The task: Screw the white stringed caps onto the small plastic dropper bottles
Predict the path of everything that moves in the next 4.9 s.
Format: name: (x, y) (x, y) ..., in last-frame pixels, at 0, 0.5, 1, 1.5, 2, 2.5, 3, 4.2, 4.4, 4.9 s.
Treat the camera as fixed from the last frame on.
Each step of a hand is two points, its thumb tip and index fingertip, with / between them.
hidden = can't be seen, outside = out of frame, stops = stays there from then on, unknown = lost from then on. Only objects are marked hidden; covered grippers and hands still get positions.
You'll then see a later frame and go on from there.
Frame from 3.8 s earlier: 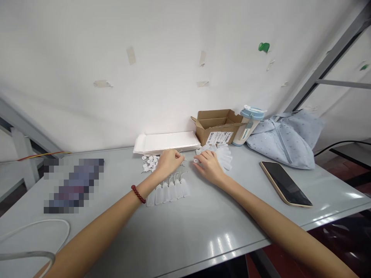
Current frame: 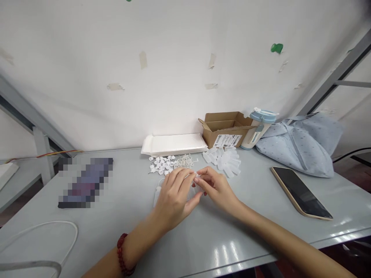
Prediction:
row of capped dropper bottles: (158, 196) (158, 196) (158, 196) (158, 196) (178, 193) (172, 195) stops
small translucent dropper bottle: (197, 180) (199, 190) (197, 191) (197, 190) (196, 190) (196, 190) (195, 190) (191, 192) stops
white stringed cap: (195, 176) hidden hidden hidden (193, 180) (192, 180) (192, 180) (188, 183) stops
left hand: (198, 190)/(199, 177) (200, 195)/(203, 180) (197, 196)/(200, 179) (196, 196)/(198, 182) (183, 200)/(178, 174) (166, 207)/(159, 180) (168, 205)/(161, 179) (173, 204)/(166, 173) stops
right hand: (195, 179)/(196, 177) (197, 184)/(198, 187) (199, 184)/(199, 187) (198, 184)/(193, 185) (198, 203)/(193, 179) (191, 207)/(190, 177) (187, 207)/(190, 176) (177, 208)/(183, 172) stops

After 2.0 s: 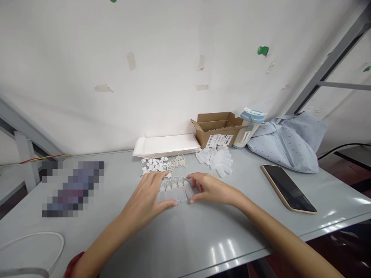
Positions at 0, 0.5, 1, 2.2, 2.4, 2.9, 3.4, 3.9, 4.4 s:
row of capped dropper bottles: (170, 195) (165, 197) (165, 196) stops
small translucent dropper bottle: (190, 191) (188, 191) (188, 191) (183, 193) stops
left hand: (175, 201)/(171, 175) (159, 209)/(151, 182) (161, 207)/(154, 181) (165, 206)/(159, 175) (165, 206)/(159, 175) (165, 207)/(158, 175) (168, 205)/(162, 175) stops
right hand: (190, 204)/(186, 180) (184, 208)/(183, 178) (180, 208)/(183, 177) (170, 209)/(176, 173) (170, 210)/(174, 173) (170, 212)/(173, 173) stops

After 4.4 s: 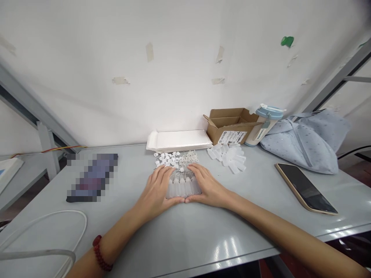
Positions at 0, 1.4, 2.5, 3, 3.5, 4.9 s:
row of capped dropper bottles: (182, 188) (169, 189) stops
small translucent dropper bottle: hidden (211, 152) (215, 157) (198, 174) (199, 175) (201, 178)
white stringed cap: hidden (184, 155) (181, 164) (189, 171) (194, 171) (193, 173)
left hand: (184, 199)/(176, 170) (183, 156)/(187, 160) (181, 164)/(179, 166) (188, 170)/(190, 172) (192, 174)/(197, 172) (195, 175)/(197, 180)
right hand: (185, 202)/(185, 167) (215, 159)/(208, 155) (213, 158)/(210, 156) (202, 179)/(205, 178) (201, 181)/(205, 180) (199, 185)/(198, 172)

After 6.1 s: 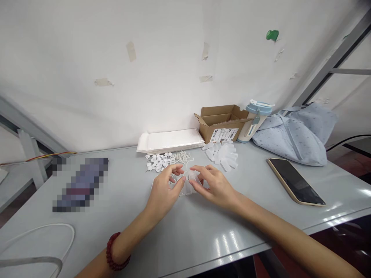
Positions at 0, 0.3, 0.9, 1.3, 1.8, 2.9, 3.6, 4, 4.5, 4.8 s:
row of capped dropper bottles: (183, 190) (183, 190) (183, 190) (183, 190) (183, 190) (152, 192) (176, 188) (176, 186) (177, 185) (173, 187)
small translucent dropper bottle: (193, 175) (194, 176) (198, 182) stops
white stringed cap: (187, 170) (192, 171) (195, 174) stops
left hand: (184, 176)/(184, 167) (192, 186)/(195, 173) (197, 193)/(197, 185) (196, 190)/(190, 189) (197, 188)/(191, 189) (198, 191)/(186, 177) (176, 199)/(166, 178) (177, 197)/(168, 176) (182, 197)/(173, 175) (166, 163)/(167, 164)
right hand: (193, 181)/(190, 171) (194, 179)/(193, 171) (195, 175)/(194, 173) (197, 172)/(195, 173) (200, 172)/(195, 170) (199, 173)/(195, 169) (201, 174)/(196, 170) (201, 173)/(196, 169) (200, 173)/(196, 169) (205, 167)/(201, 163)

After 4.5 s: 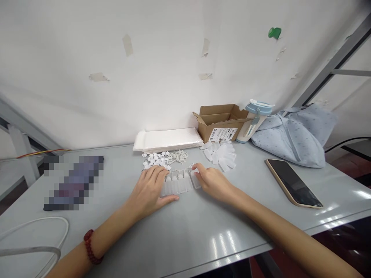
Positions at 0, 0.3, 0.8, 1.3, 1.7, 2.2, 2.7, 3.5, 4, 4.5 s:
small translucent dropper bottle: hidden hidden (209, 155) (208, 156) (206, 156) (197, 155) (188, 178) (186, 177) (189, 175) (195, 167)
white stringed cap: hidden hidden (169, 155) (170, 147) (169, 143) (174, 158) (175, 173) (182, 172) (187, 167) (194, 161)
left hand: (178, 197)/(170, 175) (162, 162)/(163, 164) (170, 156)/(172, 158) (170, 144)/(169, 147) (168, 142)/(170, 144) (171, 159)/(172, 161) (173, 173)/(173, 175) (178, 182)/(186, 175) (179, 185)/(190, 173) (193, 179)/(198, 162)
right hand: (197, 173)/(194, 169) (203, 167)/(199, 163) (209, 159)/(208, 154) (209, 160)/(205, 157) (208, 160)/(204, 158) (203, 161)/(197, 161) (192, 179)/(185, 175) (189, 184)/(183, 167) (191, 180)/(188, 168) (196, 171)/(194, 163)

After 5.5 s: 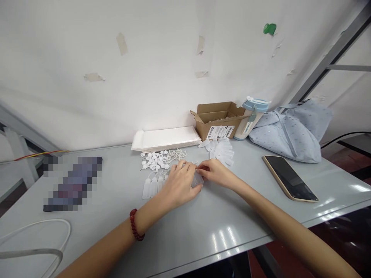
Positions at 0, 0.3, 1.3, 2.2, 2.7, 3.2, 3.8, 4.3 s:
small translucent dropper bottle: hidden hidden hidden (218, 147) (195, 153) (192, 157) (193, 161) (193, 161)
white stringed cap: hidden hidden (169, 155) (171, 147) (180, 150) (184, 154) (185, 156) (187, 155)
left hand: (200, 183)/(198, 175) (199, 183)/(198, 174) (166, 156)/(170, 158) (171, 150)/(171, 154) (182, 149)/(182, 153) (187, 153)/(187, 155) (191, 155)/(192, 157) (194, 159)/(192, 152)
right hand: (199, 170)/(197, 175) (200, 170)/(202, 178) (209, 155)/(206, 157) (216, 148)/(215, 146) (200, 157)/(207, 157) (198, 161)/(203, 161) (195, 163)/(198, 161) (193, 168)/(195, 156)

